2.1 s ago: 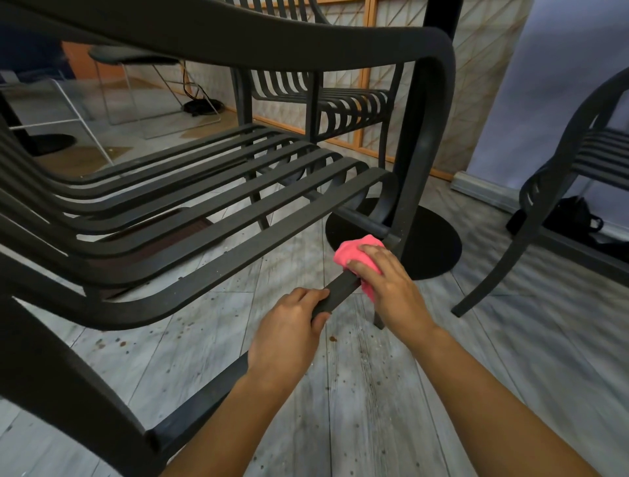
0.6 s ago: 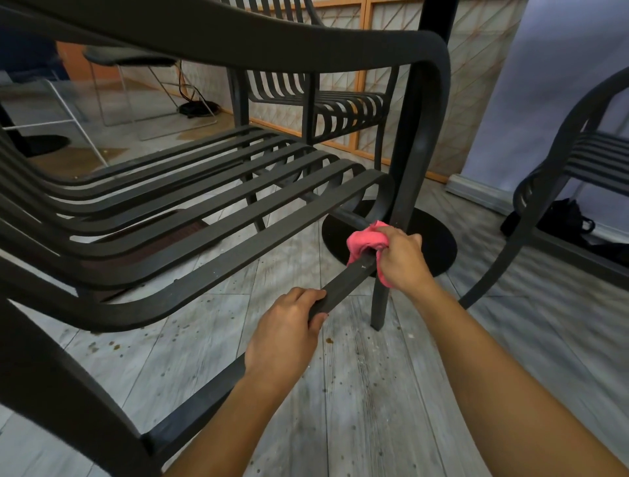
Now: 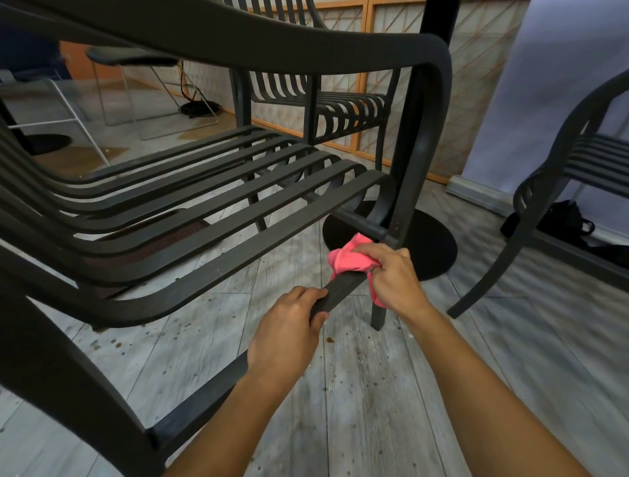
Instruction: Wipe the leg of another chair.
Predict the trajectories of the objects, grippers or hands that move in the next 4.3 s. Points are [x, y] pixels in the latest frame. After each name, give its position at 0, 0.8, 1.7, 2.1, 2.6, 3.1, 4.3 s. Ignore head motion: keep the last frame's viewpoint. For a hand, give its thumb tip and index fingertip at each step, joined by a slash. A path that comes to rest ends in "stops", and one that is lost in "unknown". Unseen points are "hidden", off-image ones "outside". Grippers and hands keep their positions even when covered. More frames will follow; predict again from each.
pink cloth: [354, 260] [373, 296] [387, 319] [399, 271] [376, 242] [361, 258] [400, 204]
left hand: [326, 303]/[326, 277] [348, 314]/[343, 271] [371, 301]/[379, 305] [368, 286]/[372, 266] [337, 292]/[351, 259] [339, 293]/[354, 261] [337, 294]/[334, 275]
right hand: [373, 260]/[352, 245] [397, 306]/[377, 288] [372, 322]/[389, 281] [386, 275]/[404, 241] [370, 252]/[378, 225] [365, 276]/[363, 248] [396, 209]/[409, 186]

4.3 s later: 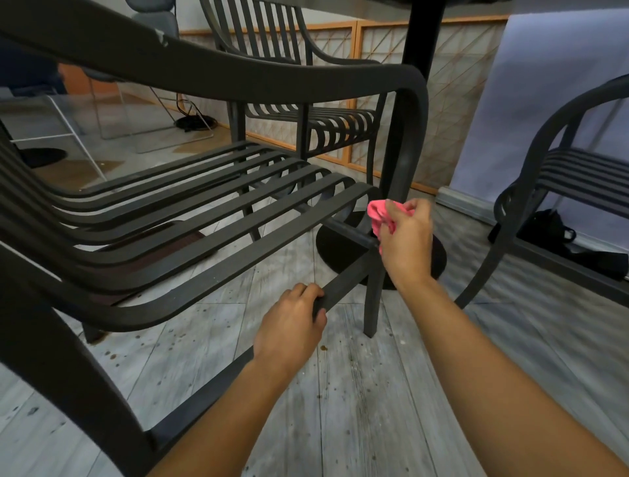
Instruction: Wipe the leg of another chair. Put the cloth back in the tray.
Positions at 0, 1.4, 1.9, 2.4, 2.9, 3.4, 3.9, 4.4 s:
pink cloth: [385, 214] [348, 282] [379, 264] [370, 258] [352, 288] [329, 374] outside hidden
left hand: [327, 300]/[325, 282] [323, 308]/[320, 285] [312, 305]/[315, 281] [319, 303]/[321, 285] [320, 316]/[318, 287] [303, 362]/[303, 321] [208, 465]/[226, 380] unknown
right hand: [382, 219]/[393, 198] [340, 296]/[348, 270] [385, 257]/[381, 242] [364, 250]/[365, 245] [352, 281]/[345, 269] [325, 371]/[320, 341] outside/[187, 442] unknown

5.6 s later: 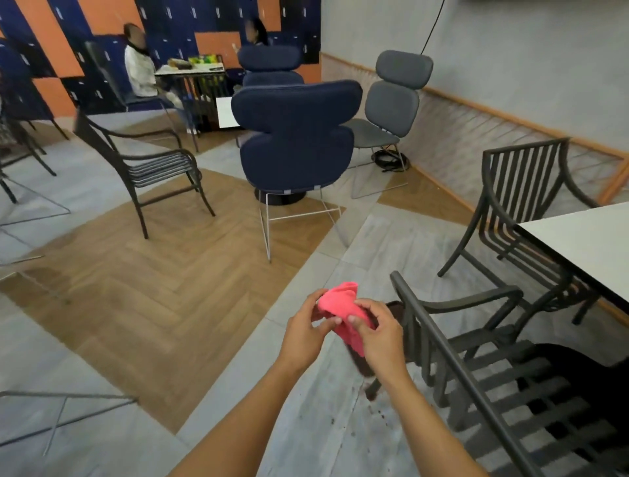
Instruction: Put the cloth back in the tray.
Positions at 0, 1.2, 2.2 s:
pink cloth: [345, 312] [377, 235] [379, 328]
left hand: [341, 320]/[333, 294] [370, 232]/[369, 229] [378, 317]/[380, 321]
right hand: [349, 317]/[351, 303] [383, 234]/[387, 234] [385, 331]/[388, 329]

